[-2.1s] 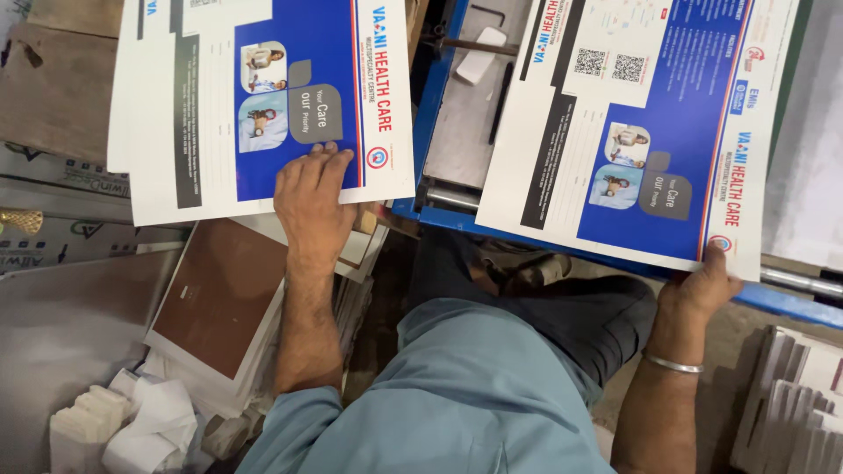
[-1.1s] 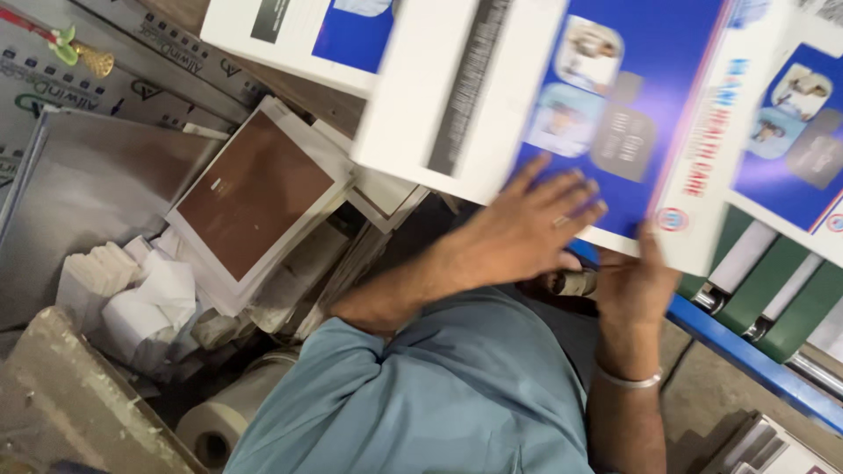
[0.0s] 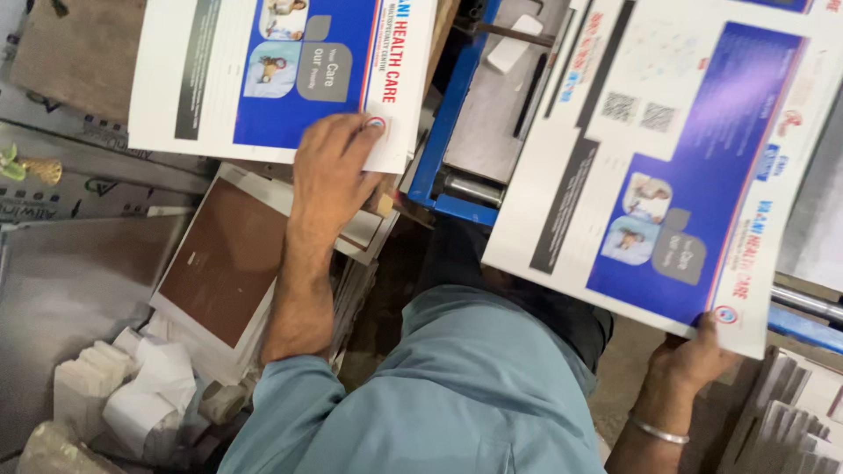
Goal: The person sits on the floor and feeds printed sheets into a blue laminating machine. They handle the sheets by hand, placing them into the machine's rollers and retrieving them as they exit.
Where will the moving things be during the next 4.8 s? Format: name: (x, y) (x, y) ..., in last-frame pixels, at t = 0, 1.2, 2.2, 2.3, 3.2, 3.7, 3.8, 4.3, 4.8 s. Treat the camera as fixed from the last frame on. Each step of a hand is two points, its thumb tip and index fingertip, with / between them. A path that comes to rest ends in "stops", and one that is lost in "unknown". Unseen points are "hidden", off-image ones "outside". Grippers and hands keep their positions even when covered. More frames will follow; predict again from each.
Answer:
printed health care sheet: (665, 151) (789, 60) (789, 60) (789, 60) hidden hidden hidden hidden hidden
printed health care sheet: (279, 72) (279, 72) (507, 102) (565, 113) (668, 164) (672, 125) (674, 118) (701, 88) (701, 88)
printed health care sheet: hidden hidden (277, 65) (277, 65) (277, 65) (277, 65) (277, 65) (263, 58) (463, 101)
left hand: (379, 162)/(373, 125) (373, 152)/(366, 129) (473, 235)/(469, 170) (429, 190)/(404, 127) (374, 159)/(369, 127) (371, 156)/(368, 128) (368, 156)/(369, 127) (307, 100)/(304, 84) (512, 261)/(513, 197)
right hand: (713, 309)/(735, 296) (712, 263)/(704, 254) (616, 208)/(628, 187) (671, 221)/(700, 193) (690, 329)/(710, 315) (724, 247)/(734, 235) (726, 243)/(724, 231) (678, 256)/(667, 244) (580, 206)/(580, 192)

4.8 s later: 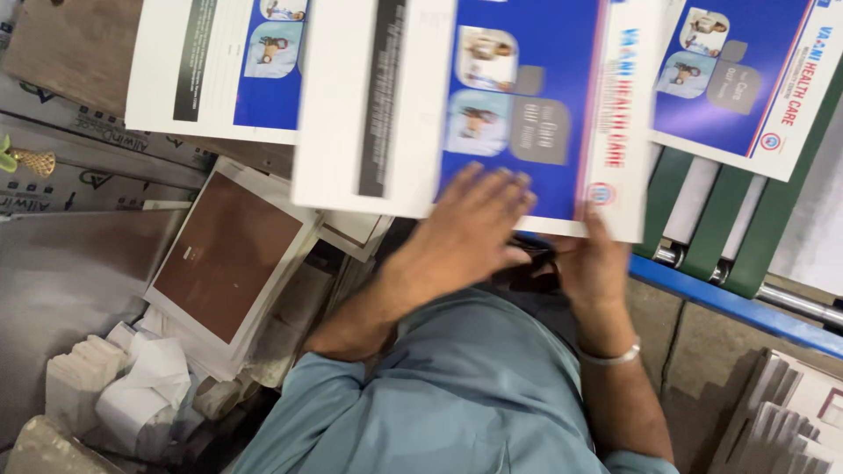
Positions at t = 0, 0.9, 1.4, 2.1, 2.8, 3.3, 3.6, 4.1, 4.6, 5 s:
printed health care sheet: (477, 99) (668, 150) (669, 155) (679, 105) (746, 57) (746, 57) (746, 57) hidden hidden hidden
printed health care sheet: (217, 66) (217, 66) (217, 66) (217, 66) (217, 66) (217, 66) (269, 56) (593, 121) (679, 136) (701, 99)
left hand: (522, 259)/(525, 195) (386, 152)/(378, 106) (396, 159)/(383, 119) (400, 153)/(383, 119) (383, 159)/(374, 118) (373, 156)/(373, 111) (333, 119)/(327, 86) (463, 208)/(452, 140) (376, 153)/(372, 123) (386, 157)/(380, 124)
right hand: (589, 206)/(589, 191) (720, 296)/(745, 277) (717, 305)/(734, 288) (731, 239)/(726, 223) (679, 279)/(707, 239) (565, 473)/outside (495, 293)/(484, 244) (695, 208)/(722, 192) (728, 268)/(749, 256) (738, 212)/(736, 200)

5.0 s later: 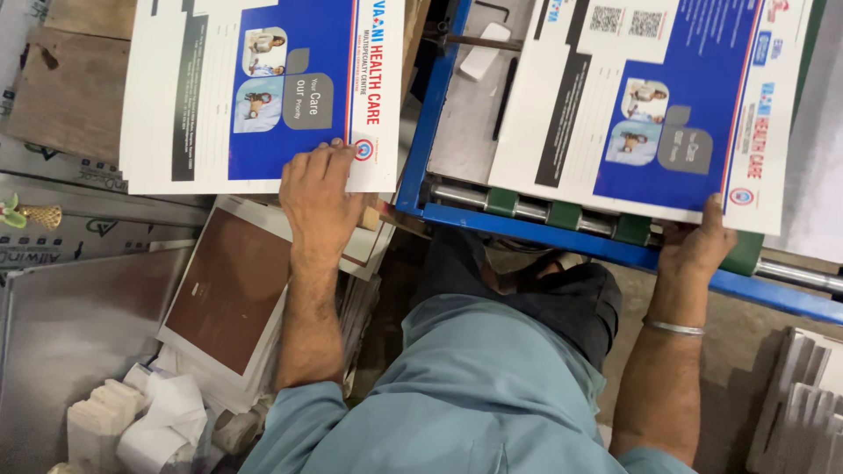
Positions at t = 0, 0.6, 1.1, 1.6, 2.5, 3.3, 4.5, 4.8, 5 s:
printed health care sheet: (648, 95) (673, 64) (673, 64) hidden hidden hidden hidden hidden hidden
printed health care sheet: (263, 90) (230, 86) (483, 107) (666, 122) (638, 120) (644, 78) hidden hidden hidden
printed health care sheet: hidden (228, 100) (228, 100) (228, 100) (228, 100) (228, 93) (653, 119) (626, 146) (617, 137)
left hand: (363, 177)/(353, 147) (276, 138)/(279, 111) (462, 235)/(448, 175) (354, 177)/(353, 139) (352, 170)/(347, 143) (320, 175)/(324, 137) (355, 166)/(345, 137) stops
right hand: (716, 195)/(713, 184) (626, 211)/(616, 200) (604, 192)/(623, 167) (743, 234)/(758, 223) (712, 232)/(729, 216) (655, 229)/(650, 219) (745, 244)/(760, 230) (697, 299)/(714, 282) (694, 293)/(708, 279)

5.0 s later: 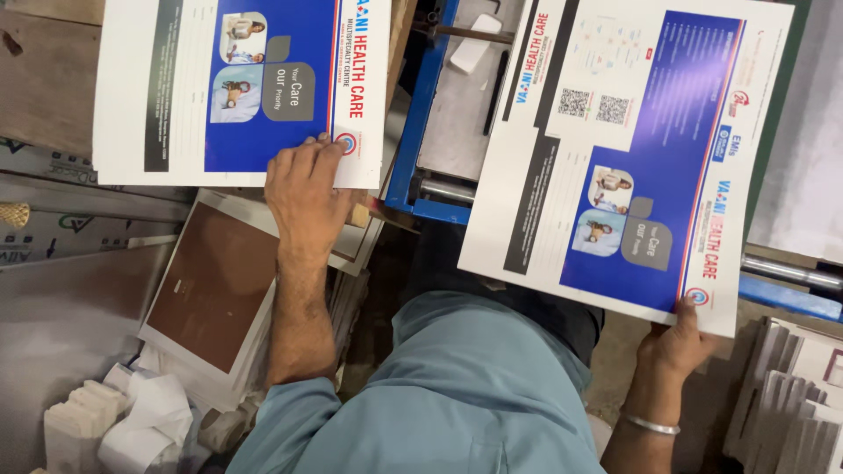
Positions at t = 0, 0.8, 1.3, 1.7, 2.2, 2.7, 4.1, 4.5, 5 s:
printed health care sheet: (626, 151) (695, 124) (695, 124) (695, 124) (695, 124) hidden hidden hidden hidden
printed health care sheet: (241, 86) (241, 86) (241, 86) (244, 93) (432, 132) (673, 132) (656, 45) stops
printed health care sheet: hidden hidden hidden hidden (181, 90) (181, 90) (240, 68) (280, 90) (434, 98)
left hand: (349, 171)/(340, 144) (344, 164)/(337, 142) (345, 178)/(337, 147) (332, 186)/(327, 148) (500, 274)/(510, 232) (361, 176)/(346, 131) (323, 183)/(312, 146) (376, 203)/(359, 158) (527, 293)/(528, 239)
right hand: (688, 296)/(701, 281) (690, 245)/(692, 236) (661, 273)/(660, 263) (646, 270)/(644, 260) (539, 243)/(535, 213) (735, 260)/(756, 242) (641, 251)/(633, 241) (564, 244)/(550, 232) (570, 222)/(577, 188)

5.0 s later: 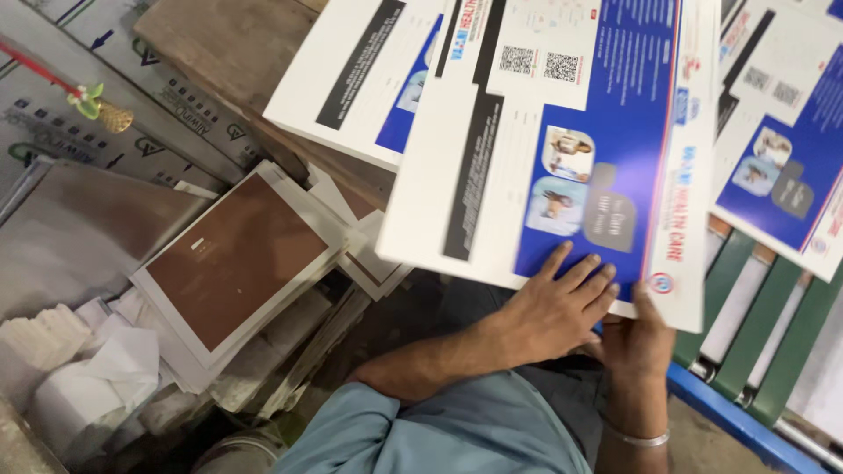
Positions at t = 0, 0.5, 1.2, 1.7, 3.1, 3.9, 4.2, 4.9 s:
printed health care sheet: (560, 138) (735, 238) (711, 228) (725, 195) (725, 195) hidden hidden hidden
printed health care sheet: (356, 72) (356, 72) (356, 72) (356, 72) (662, 162) (722, 218) (728, 188) (739, 156)
left hand: (594, 329)/(610, 280) (480, 206)/(474, 159) (458, 201)/(464, 175) (450, 202)/(460, 180) (492, 212)/(483, 161) (465, 181)/(471, 148) (472, 182)/(469, 151) (447, 192)/(465, 156)
right hand: (642, 280)/(650, 255) (781, 372)/(802, 370) (739, 354)/(751, 347) (711, 339)/(708, 330) (749, 292)/(766, 281) (758, 367)/(775, 357) (779, 324)/(788, 326) (712, 316)/(706, 306)

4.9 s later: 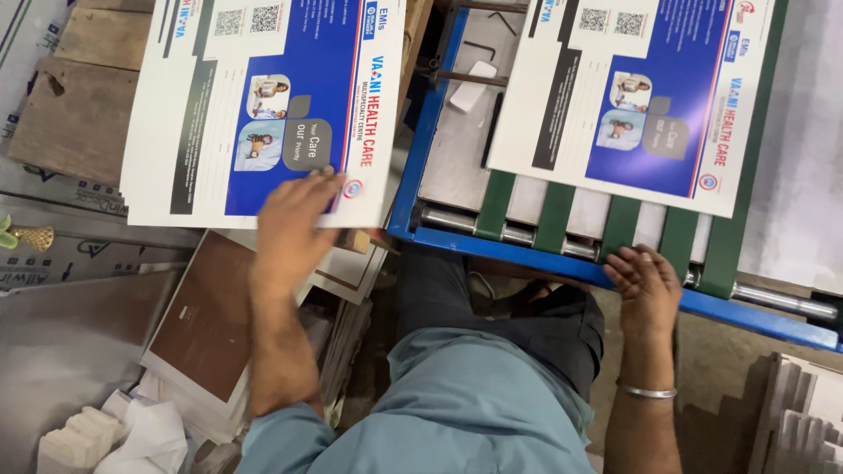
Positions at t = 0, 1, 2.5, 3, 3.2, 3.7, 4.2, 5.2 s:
printed health care sheet: (266, 103) (643, 172) (624, 108) (617, 75) (617, 75) (617, 75) (617, 75) hidden
printed health care sheet: hidden (229, 109) (229, 109) (267, 118) (373, 128) (625, 121) (624, 170) (619, 124)
left hand: (338, 217)/(340, 177) (579, 226)/(632, 63) (344, 193)/(342, 162) (382, 203)/(378, 162) (499, 272)/(497, 215) (360, 193)/(346, 147) (359, 200)/(352, 162) (367, 186)/(340, 155)
right hand: (646, 254)/(641, 245) (690, 293)/(709, 279) (688, 232)/(678, 226) (558, 243)/(547, 224) (519, 226)/(515, 203) (712, 236)/(735, 225) (685, 310)/(706, 294) (693, 226)/(698, 212)

